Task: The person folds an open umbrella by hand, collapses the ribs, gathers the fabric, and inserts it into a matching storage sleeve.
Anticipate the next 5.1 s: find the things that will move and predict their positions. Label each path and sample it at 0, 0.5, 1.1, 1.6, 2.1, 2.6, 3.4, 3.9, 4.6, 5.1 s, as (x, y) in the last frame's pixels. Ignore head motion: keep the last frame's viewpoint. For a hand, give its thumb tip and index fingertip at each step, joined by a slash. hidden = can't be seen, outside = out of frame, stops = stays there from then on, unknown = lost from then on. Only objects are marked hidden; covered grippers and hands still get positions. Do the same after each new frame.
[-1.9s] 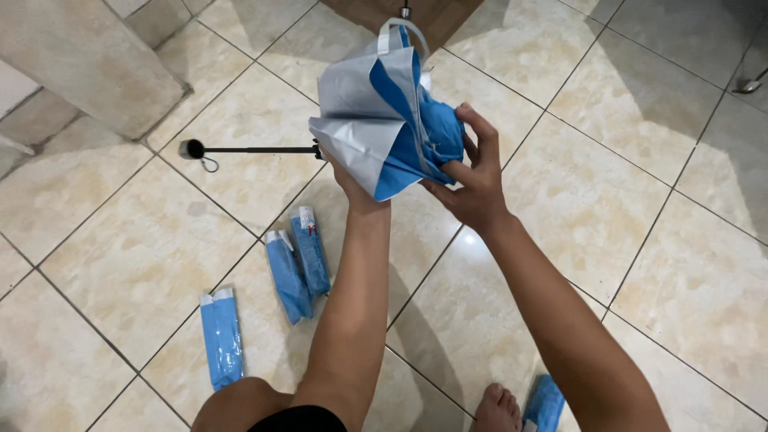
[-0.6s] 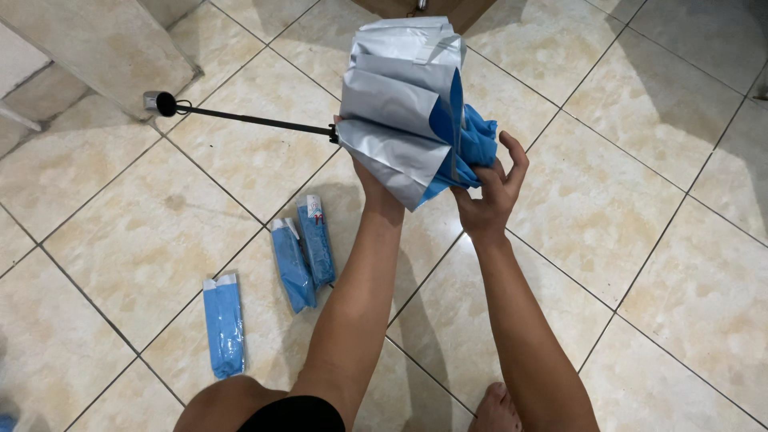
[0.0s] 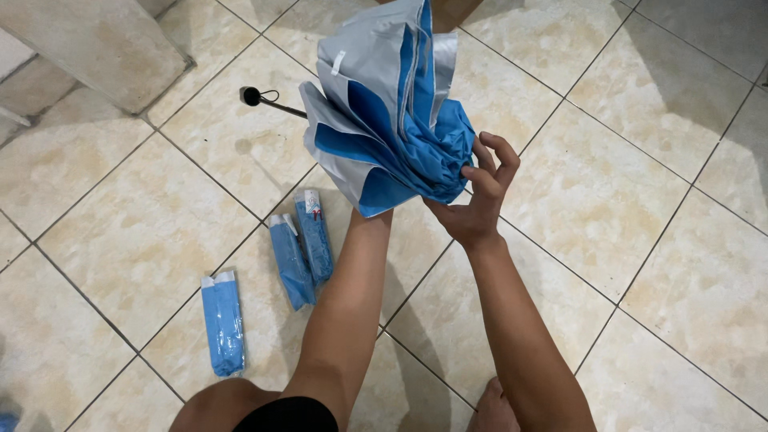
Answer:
blue and silver folding umbrella: (382, 130) (388, 122) (416, 133) (439, 141) (478, 136) (492, 120) (516, 129) (521, 133) (488, 131) (472, 136)
left hand: (325, 117)/(350, 120) (326, 93)/(358, 99) (352, 116)/(373, 132) (384, 134)/(399, 138) (484, 151)/(456, 146) (504, 151)/(478, 152) (528, 198)/(486, 140) (512, 162)/(468, 140) (447, 129)/(444, 118) (441, 140)/(430, 121)
right hand: (416, 186)/(467, 181) (437, 178)/(464, 172) (441, 168)/(447, 165) (497, 147)/(488, 137) (526, 152)/(515, 140) (543, 143)/(531, 135) (567, 156)/(549, 151) (592, 173)/(559, 140) (552, 142)/(536, 120) (533, 134)/(510, 118)

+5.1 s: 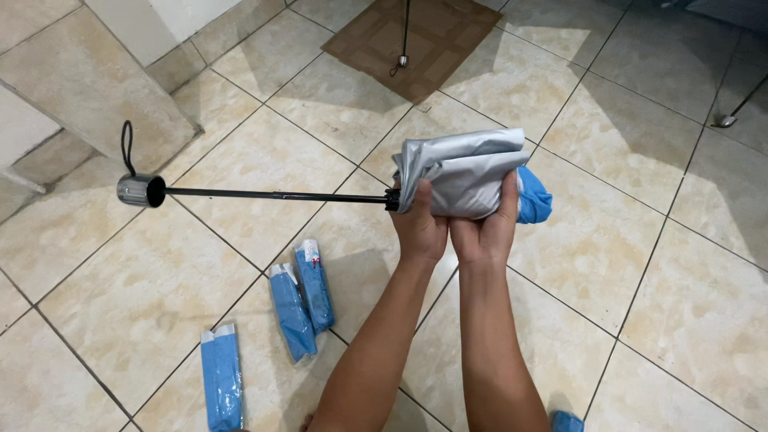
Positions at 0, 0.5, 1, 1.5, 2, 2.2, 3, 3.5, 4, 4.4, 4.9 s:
blue and silver folding umbrella: (456, 180) (500, 177) (495, 181) (493, 180) (493, 179) (497, 176) (470, 179) (477, 184) (440, 177) (456, 184) (471, 182)
left hand: (430, 185)/(419, 169) (475, 193)/(465, 194) (470, 190)/(467, 187) (453, 175)/(455, 180) (461, 175)/(459, 180) (444, 165)/(428, 179) (437, 177)/(434, 170) (454, 180)/(441, 189) (405, 162)/(399, 182) (435, 182)/(423, 199) (456, 182)/(444, 173)
right hand: (508, 175)/(487, 164) (574, 179)/(554, 166) (564, 178)/(544, 169) (560, 184)/(545, 172) (559, 183)/(546, 170) (566, 178)/(555, 166) (533, 178)/(513, 161) (539, 186)/(524, 171) (529, 191)/(498, 167) (505, 184)/(502, 172) (540, 195)/(542, 177)

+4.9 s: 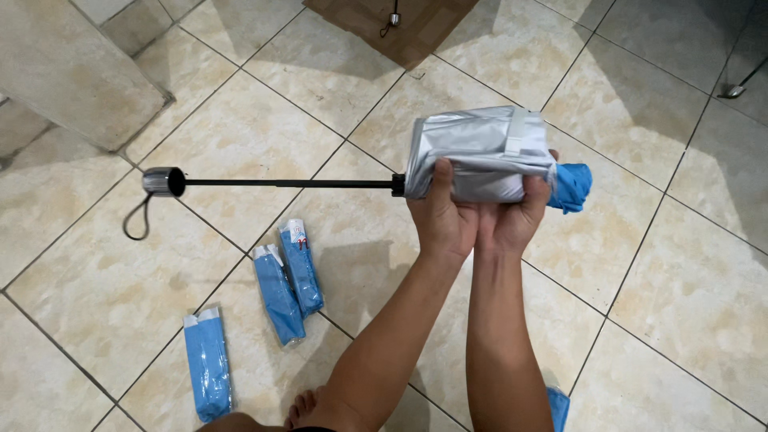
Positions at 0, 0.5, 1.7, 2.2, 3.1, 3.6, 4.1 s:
blue and silver folding umbrella: (468, 162) (450, 167) (418, 164) (464, 197) (387, 160) (391, 171) (392, 183)
left hand: (451, 163)/(438, 152) (422, 152)/(418, 159) (387, 142)/(374, 161) (439, 158)/(421, 173) (348, 138)/(346, 155) (353, 141)/(352, 158) (379, 178)/(359, 194)
right hand: (543, 177)/(546, 156) (520, 174)/(529, 169) (553, 166)/(582, 136) (495, 189)/(486, 179) (386, 233)/(395, 204) (416, 202)/(408, 202) (426, 195)/(430, 196)

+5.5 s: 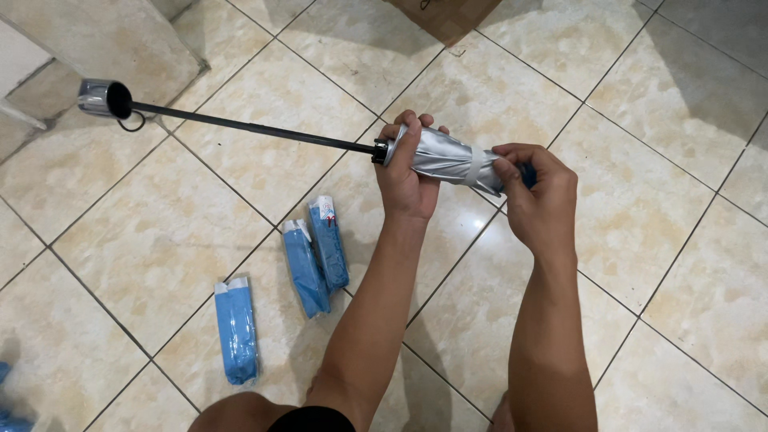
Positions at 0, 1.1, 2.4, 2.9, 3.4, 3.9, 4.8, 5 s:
blue and silver folding umbrella: (439, 157) (437, 147) (524, 148) (522, 144) (526, 139) (528, 138) (498, 150) (499, 149)
left hand: (417, 127)/(408, 146) (396, 121)/(397, 131) (462, 110)/(479, 134) (459, 111)/(470, 125) (510, 119)/(472, 118) (523, 126)/(471, 120) (460, 125)/(459, 146) (457, 118)/(457, 137)
right hand: (496, 166)/(499, 176) (495, 154)/(498, 162) (594, 157)/(596, 160) (588, 161)/(594, 164) (579, 179)/(596, 176) (583, 176)/(604, 152) (555, 170)/(568, 170) (560, 169)/(568, 170)

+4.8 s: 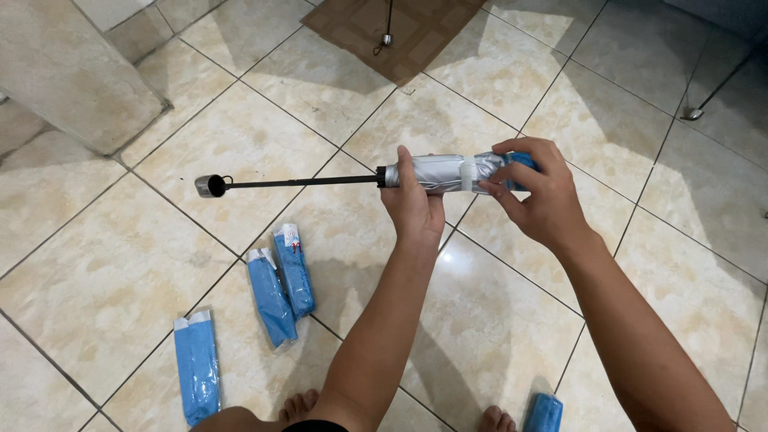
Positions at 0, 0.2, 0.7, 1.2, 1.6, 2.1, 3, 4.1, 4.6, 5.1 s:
blue and silver folding umbrella: (438, 173) (439, 171) (442, 169) (446, 172) (502, 179) (524, 186) (452, 241) (479, 295) (488, 294) (488, 294)
blue umbrella sleeve in plastic wrap with label: (294, 270) (294, 270) (294, 270) (294, 270) (294, 270) (294, 270) (294, 270) (312, 252) (455, 229) (475, 240)
left hand: (404, 153)/(407, 171) (401, 146)/(404, 163) (422, 148)/(400, 168) (406, 153)/(405, 176) (450, 177)/(494, 179) (543, 223)/(519, 171) (475, 262)/(466, 250) (325, 265)/(296, 243) (454, 257)/(443, 218) (461, 273)/(461, 230)
right hand: (485, 187)/(495, 186) (489, 186)/(495, 186) (499, 173)/(508, 158) (488, 182)/(525, 157) (520, 170)/(608, 106) (540, 167)/(556, 156) (449, 226)/(459, 234) (471, 261)/(473, 242) (472, 237)/(474, 223) (493, 249)/(497, 239)

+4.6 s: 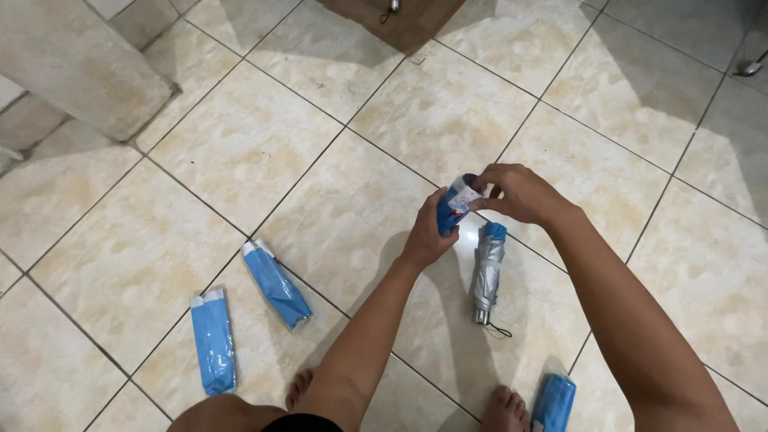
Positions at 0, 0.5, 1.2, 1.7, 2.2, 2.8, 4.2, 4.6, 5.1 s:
blue and silver folding umbrella: (488, 271) (488, 271) (488, 271) (488, 271) (488, 271) (501, 248) (564, 236) (566, 227) (554, 237)
blue umbrella sleeve in plastic wrap with label: (455, 205) (477, 218) (500, 224) (501, 236) (460, 219) (455, 214) (449, 214) (483, 228) (451, 239)
left hand: (459, 234)/(447, 194) (467, 251)/(466, 206) (472, 224)/(457, 188) (489, 219)/(488, 214) (469, 201)/(468, 205) (464, 213)/(467, 214) (501, 242)/(499, 246) (494, 237)/(494, 241) (499, 230)/(506, 235)
right hand: (473, 214)/(476, 198) (497, 226)/(502, 215) (504, 226)/(507, 214) (498, 230)/(498, 215) (503, 198)/(508, 199) (490, 238)/(496, 221) (515, 264)/(512, 242) (542, 246)/(528, 211) (523, 261)/(516, 237)

